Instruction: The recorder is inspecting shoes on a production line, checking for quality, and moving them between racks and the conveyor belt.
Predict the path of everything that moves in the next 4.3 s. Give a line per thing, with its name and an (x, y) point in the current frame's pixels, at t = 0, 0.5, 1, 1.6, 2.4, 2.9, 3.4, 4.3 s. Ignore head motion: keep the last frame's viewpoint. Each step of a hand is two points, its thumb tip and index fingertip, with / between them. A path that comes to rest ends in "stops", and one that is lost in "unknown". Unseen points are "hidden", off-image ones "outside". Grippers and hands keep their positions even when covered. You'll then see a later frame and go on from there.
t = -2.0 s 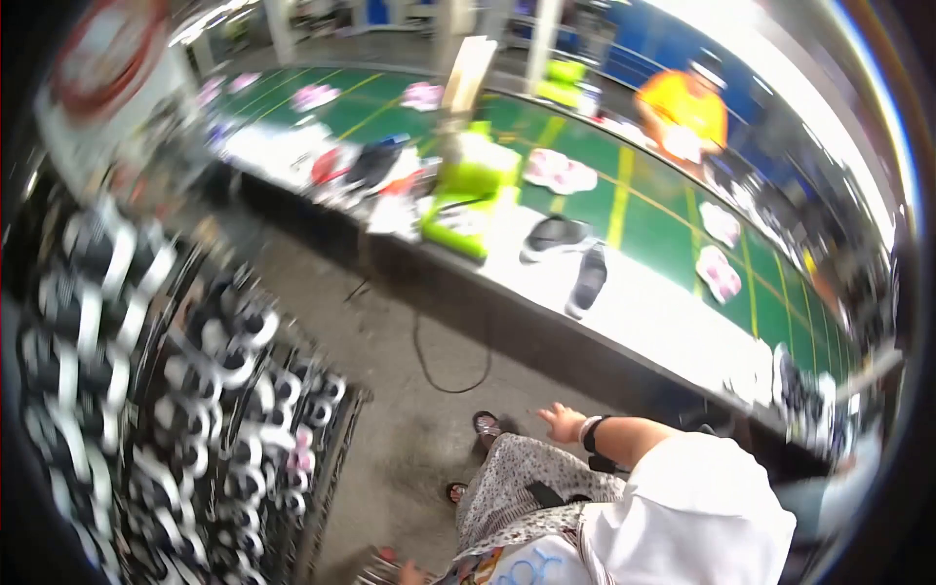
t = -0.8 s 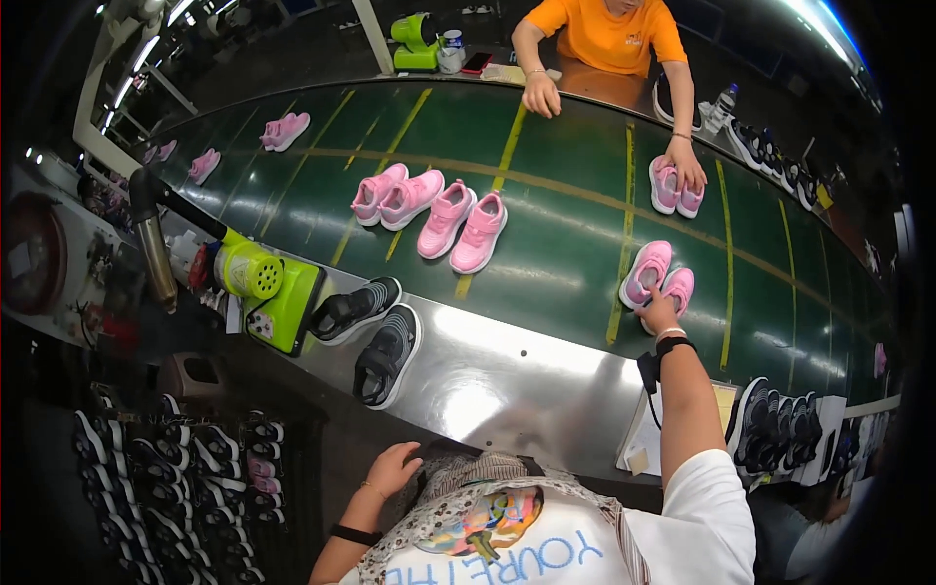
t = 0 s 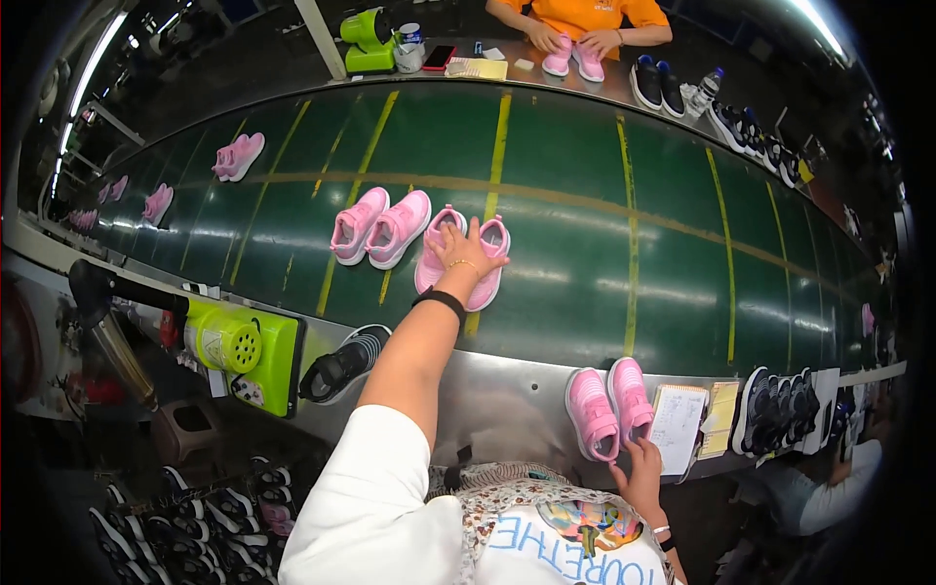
pink sneaker: (630, 399) (622, 420) (622, 420) (622, 420) (622, 420) hidden hidden hidden
pink sneaker: (487, 263) (478, 361) (471, 417) (451, 418) (465, 433) (359, 567) outside hidden
pink sneaker: (437, 247) (526, 348) (512, 400) (504, 399) (506, 421) (364, 538) (346, 580) hidden
left hand: (501, 264)/(473, 222) (489, 391)/(496, 386) (473, 438)/(453, 408) (459, 431)/(441, 406) (524, 438)/(505, 422) (408, 526)/(391, 526) (372, 567)/(366, 570) (326, 561)/(320, 563)
right hand: (614, 473)/(628, 446) (576, 439)/(587, 408) (525, 427)/(534, 397) (537, 412)/(534, 392) (548, 380)/(540, 363) (484, 417)/(473, 400) (454, 464)/(445, 455) (536, 478)/(533, 475)

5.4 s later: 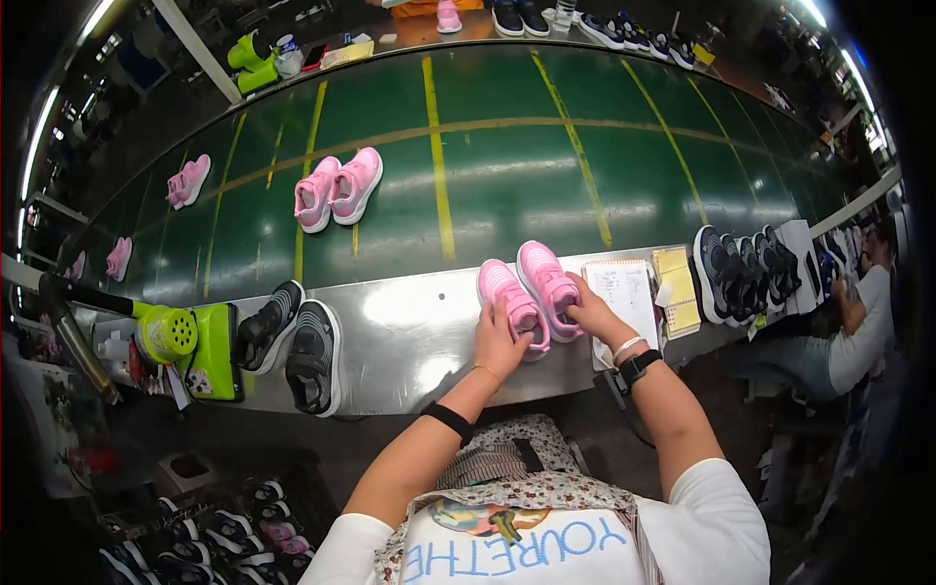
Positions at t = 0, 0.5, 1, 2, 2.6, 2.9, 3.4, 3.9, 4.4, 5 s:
pink sneaker: (510, 303) (482, 310) (480, 302) (467, 298) (492, 307) (494, 306) (507, 302) (520, 302) (542, 312) (523, 316)
pink sneaker: (548, 288) (539, 307) (546, 301) (545, 297) (567, 328) stops
left hand: (515, 330)/(497, 296) (471, 340)/(464, 311) (467, 334)/(474, 310) (463, 346)/(442, 287) (469, 346)/(461, 301) (472, 348)/(460, 294) (489, 350)/(472, 288) (503, 354)/(484, 285) (527, 347)/(512, 292) (508, 352)/(503, 296)
right hand: (570, 311)/(570, 277) (555, 338)/(556, 308) (558, 332)/(549, 313) (558, 335)/(567, 285) (646, 328)/(654, 321) (663, 318)/(665, 316) (665, 323)/(665, 324) (667, 312)/(668, 313) (618, 287)/(614, 274) (587, 310)/(580, 293)

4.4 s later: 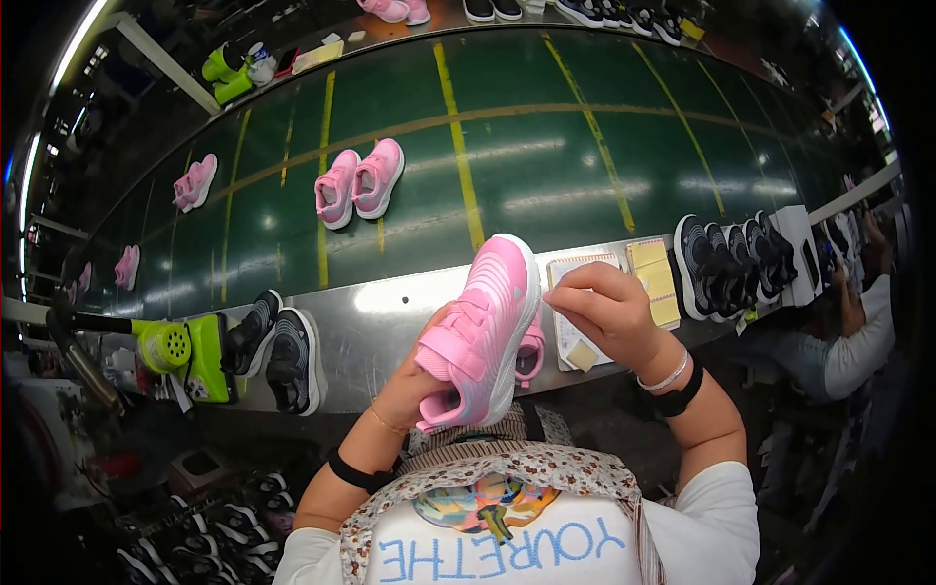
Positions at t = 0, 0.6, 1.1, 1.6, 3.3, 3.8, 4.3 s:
pink sneaker: (481, 331) (469, 331) (397, 335) (378, 340) (290, 337) (218, 371) (215, 376)
pink sneaker: (529, 351) (529, 351) (507, 326) (471, 324) (328, 326) (238, 348) (229, 356)
black sneaker with white sole: (253, 332) (253, 332) (253, 332) (253, 332) (261, 373) (290, 342) (283, 359)
black sneaker with white sole: (292, 361) (292, 361) (292, 361) (292, 361) (292, 361) (322, 332) (319, 354)
left hand: (468, 365)/(464, 303) (455, 366)/(457, 306) (390, 373)/(387, 316) (374, 386)/(361, 329) (283, 410)/(278, 406) (325, 399)/(322, 376) (326, 415)/(319, 399)
right hand: (568, 303)/(562, 290) (542, 323)/(531, 305) (521, 354)/(518, 330) (485, 362)/(486, 320) (322, 373)/(320, 351) (234, 392)/(234, 380) (358, 235)/(356, 203)

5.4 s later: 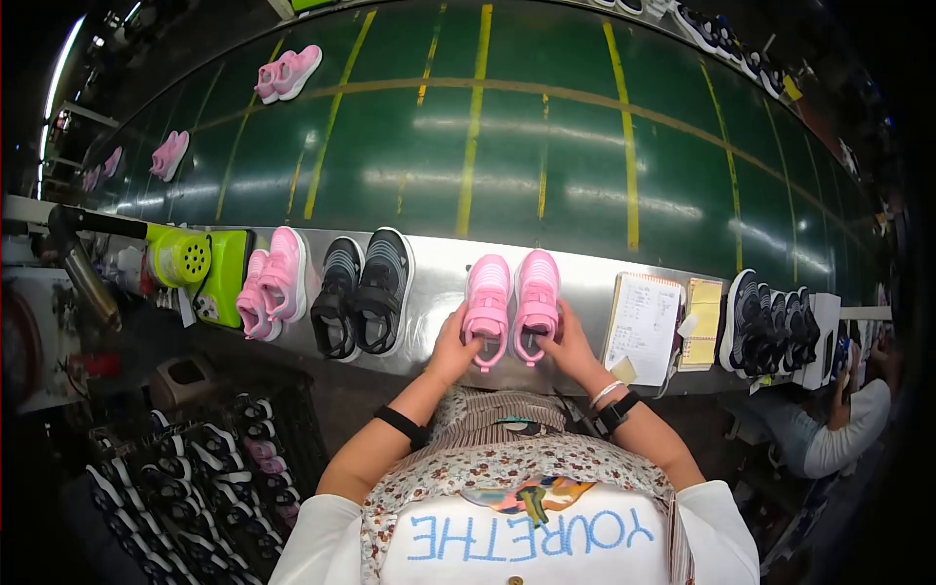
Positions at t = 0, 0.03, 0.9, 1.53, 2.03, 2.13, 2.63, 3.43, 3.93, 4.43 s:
pink sneaker: (487, 306) (487, 305) (494, 294) (504, 312) (496, 330) (488, 331) (480, 318) hidden hidden hidden
pink sneaker: (537, 303) (538, 302) (574, 293) (585, 313) (593, 333) (589, 333) (595, 323) (538, 337) (521, 341) (522, 335)
left hand: (477, 335)/(467, 305) (476, 336)/(468, 307) (476, 333)/(484, 294) (462, 314)/(494, 286) (459, 323)/(495, 304) (450, 316)/(503, 308) (459, 306)/(476, 300) (495, 298)/(533, 316) (474, 304)/(504, 319) (478, 296)/(513, 316)
right hand: (544, 337)/(557, 306) (545, 335)/(556, 304) (584, 327)/(571, 300) (605, 314)/(573, 296) (595, 349)/(577, 327) (591, 347)/(572, 326) (596, 319)/(579, 309) (662, 348)/(665, 348) (671, 354)/(671, 353) (660, 355)/(661, 354)

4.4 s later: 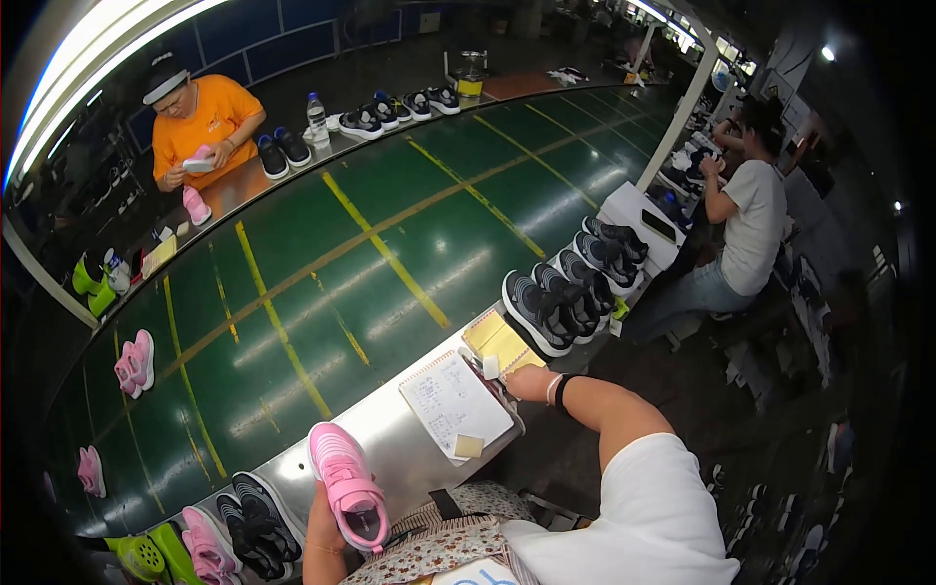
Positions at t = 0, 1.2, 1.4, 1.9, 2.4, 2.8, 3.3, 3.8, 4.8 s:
pink sneaker: hidden (327, 478) (327, 478) (327, 478) (327, 478) (331, 481) (308, 476) (305, 483) (146, 572)
pink sneaker: (347, 484) (365, 496) (357, 513) (339, 502) (359, 464) (377, 443) (354, 461) (356, 466) (185, 535)
black sneaker with white sole: (249, 537) (249, 537) (249, 537) (249, 537) (249, 537) (249, 537) (249, 537) (249, 537) (279, 552)
left hand: (312, 477)/(355, 470) (356, 489)/(356, 455) (351, 510)/(355, 465) (320, 489)/(335, 462) (355, 471)/(326, 452) (377, 507)/(373, 499) (360, 484)/(347, 465) (392, 507)/(373, 483) (232, 570)/(216, 562)
right hand: (517, 388)/(519, 385) (393, 414)/(386, 408) (381, 458)/(359, 458) (387, 466)/(362, 443) (357, 456)/(348, 450) (300, 463)/(295, 458) (309, 452)/(304, 448) (328, 465)/(326, 460) (298, 566)/(284, 545)

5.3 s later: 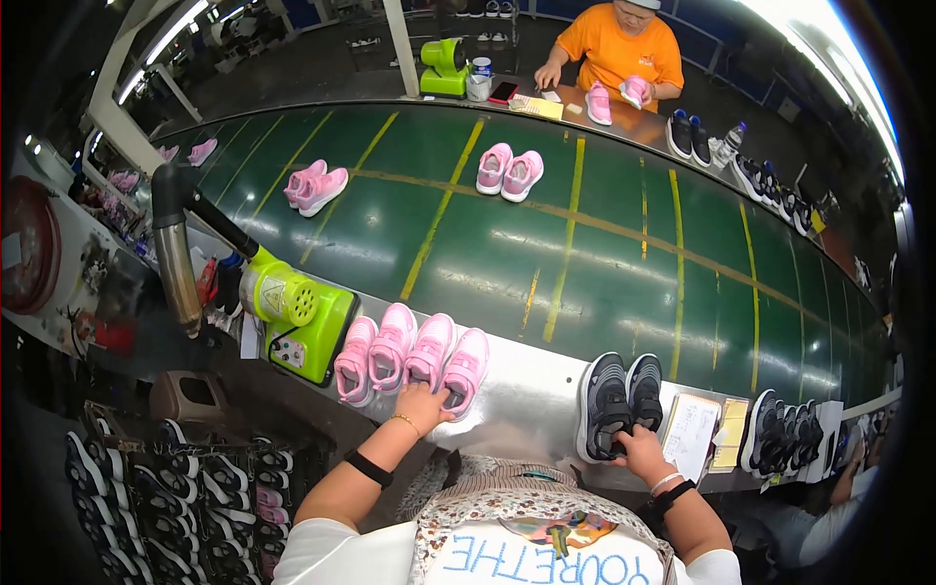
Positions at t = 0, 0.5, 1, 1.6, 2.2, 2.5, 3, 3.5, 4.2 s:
pink sneaker: (494, 168) (494, 168) (502, 163) (601, 325) (570, 398) (559, 392) (582, 394) (592, 387) (627, 402)
pink sneaker: (522, 175) (522, 175) (529, 175) (619, 366) (590, 417) (600, 412) (626, 404) (636, 399) (627, 431)
black sneaker with white sole: (603, 405) (602, 408) (598, 412) (662, 404) (678, 415) stops
black sneaker with white sole: (643, 395) (642, 400) (638, 407) (700, 409) (707, 426) stops
left hand: (453, 415)/(440, 398) (499, 237)/(502, 207) (509, 206)/(504, 188) (564, 406)/(564, 384) (534, 428)/(532, 406) (528, 406)/(532, 387) (538, 411)/(551, 387) (544, 415)/(545, 363) (569, 420)/(570, 378)
right hand: (606, 464)/(616, 442) (599, 472)/(610, 450) (599, 480)/(604, 462) (647, 466)/(663, 445) (585, 449)/(606, 430) (600, 434)/(602, 417) (623, 430)/(618, 407) (632, 433)/(653, 394) (707, 449)/(710, 445)

